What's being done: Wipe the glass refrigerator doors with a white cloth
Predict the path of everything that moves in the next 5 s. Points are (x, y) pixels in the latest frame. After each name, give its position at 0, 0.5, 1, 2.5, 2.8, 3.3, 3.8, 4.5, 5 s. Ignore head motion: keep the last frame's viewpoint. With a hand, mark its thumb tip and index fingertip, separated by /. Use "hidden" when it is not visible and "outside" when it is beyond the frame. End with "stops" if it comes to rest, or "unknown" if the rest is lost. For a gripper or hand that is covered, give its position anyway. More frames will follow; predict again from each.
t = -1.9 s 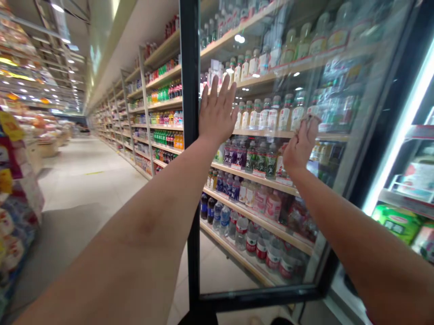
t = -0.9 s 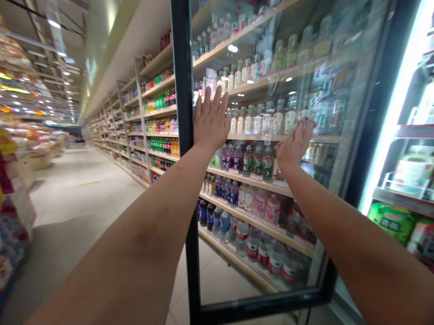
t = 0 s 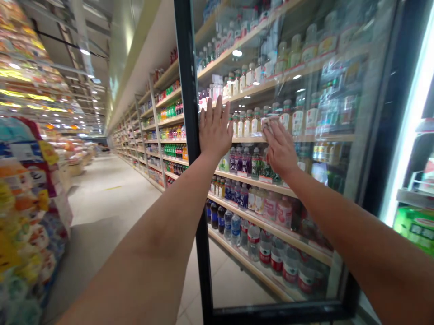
white cloth: (270, 123) (256, 177) (252, 176) (276, 183) (263, 173) (247, 174) (266, 180) (297, 155) (287, 147)
left hand: (231, 127)/(229, 103) (229, 185)/(227, 169) (229, 185)/(227, 169) (230, 184)/(228, 167) (230, 184)/(228, 168) (230, 184)/(228, 168) (231, 183)/(228, 165) (254, 158)/(259, 138) (255, 157)/(257, 138)
right hand: (269, 146)/(260, 128) (266, 189)/(251, 178) (258, 190)/(245, 179) (275, 196)/(272, 183) (264, 194)/(257, 181) (252, 191)/(240, 177) (273, 191)/(260, 179) (291, 175)/(289, 158) (285, 161)/(280, 144)

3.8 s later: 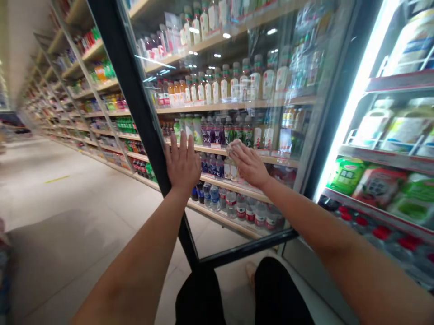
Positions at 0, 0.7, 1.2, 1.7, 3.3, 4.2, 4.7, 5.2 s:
white cloth: (235, 148) (264, 119) (254, 110) (240, 82) (262, 36) (262, 69) (275, 93) (286, 88)
left hand: (198, 155)/(191, 135) (220, 125)/(224, 99) (221, 124)/(221, 99) stops
right hand: (242, 159)/(229, 147) (258, 141)/(256, 122) (253, 127)/(247, 106) (243, 103)/(233, 80) (255, 64)/(251, 39) (252, 94)/(252, 69) (265, 107)/(268, 84) (276, 102)/(279, 81)

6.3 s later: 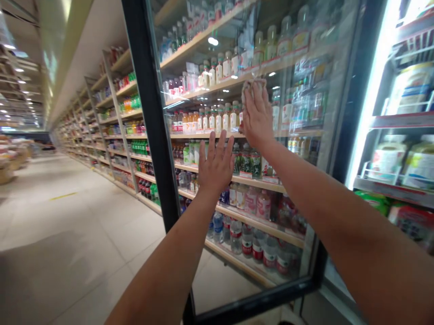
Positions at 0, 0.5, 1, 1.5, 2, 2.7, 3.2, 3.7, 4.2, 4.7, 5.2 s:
white cloth: (254, 88) (221, 75) (213, 76) (241, 80) (237, 79) (232, 77) (241, 84) (263, 85) (271, 88) (275, 95) (270, 111)
left hand: (232, 157)/(234, 136) (232, 157)/(233, 137) (232, 158)/(233, 136) (228, 140)/(227, 114) (226, 129)/(222, 100) (222, 124)/(223, 99) (224, 125)/(225, 98) (223, 125)/(225, 99) (222, 126)/(221, 101) (224, 128)/(225, 98) (221, 125)/(222, 100)
right hand: (246, 113)/(242, 91) (221, 102)/(212, 79) (218, 98)/(204, 79) (239, 103)/(231, 83) unknown

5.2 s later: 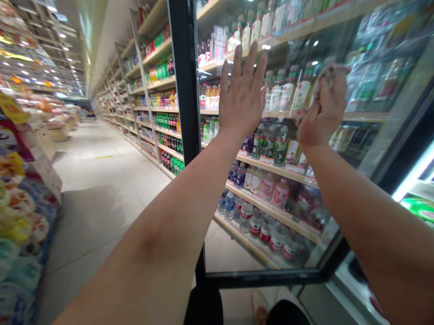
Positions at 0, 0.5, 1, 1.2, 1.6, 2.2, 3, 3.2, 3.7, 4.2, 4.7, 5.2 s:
white cloth: (330, 75) (293, 102) (301, 125) (328, 138) (368, 158) (298, 177) (262, 191) (275, 160) (281, 165) (273, 187) (280, 191) (297, 207)
left hand: (260, 90)/(268, 53) (257, 124)/(263, 91) (255, 136)/(261, 100) (257, 130)/(261, 101) (255, 134)/(262, 105) (244, 192)/(247, 175) (247, 192)/(248, 175) (247, 191)/(249, 174) (239, 210)/(242, 196) (237, 215)/(238, 203) stops
right hand: (320, 98)/(317, 79) (293, 123)/(285, 103) (299, 143)/(296, 122) (314, 156)/(323, 135) (348, 169)/(361, 149) (293, 193)/(285, 179) (263, 201)/(253, 188) (267, 186)/(262, 169) (271, 191)/(267, 174) (265, 206)/(260, 192) (272, 209)/(266, 195) (288, 217)/(292, 201)

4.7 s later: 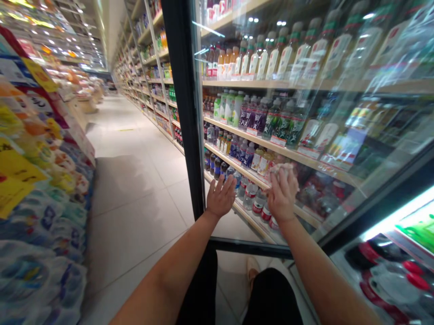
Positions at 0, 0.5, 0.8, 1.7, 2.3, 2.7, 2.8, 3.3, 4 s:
white cloth: (282, 172) (298, 190) (325, 171) (375, 181) (275, 163) (279, 117) (257, 150) (265, 111) (338, 21)
left hand: (232, 191)/(236, 180) (233, 191)/(236, 179) (233, 191)/(236, 179) (233, 191)/(236, 180) (233, 191)/(237, 181) (232, 186)/(237, 175) (229, 177)/(235, 167) (231, 131)/(238, 115) (246, 94)/(253, 49)
right hand: (271, 189)/(267, 174) (287, 199)/(294, 183) (307, 187)/(318, 170) (350, 184)/(378, 168) (270, 179)/(266, 160) (267, 150)/(264, 125) (255, 159)/(246, 139) (263, 128)/(252, 104) (311, 83)/(312, 32)

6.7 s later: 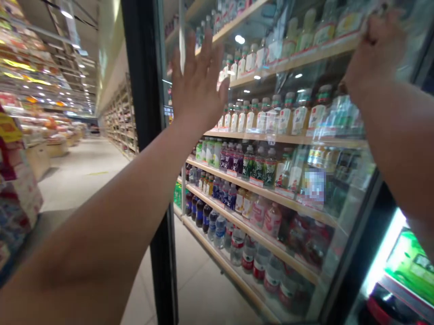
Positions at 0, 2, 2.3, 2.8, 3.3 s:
white cloth: (377, 14) (328, 32) (231, 50) (248, 68) (243, 97)
left hand: (227, 77)/(221, 41) (227, 85)/(226, 45) (231, 85)/(225, 43) (226, 80)/(226, 45) (225, 83)/(230, 40)
right hand: (360, 40)/(354, 23) (305, 40)/(305, 21) (230, 88)/(221, 59) (250, 100)/(239, 71) (247, 128)/(230, 102)

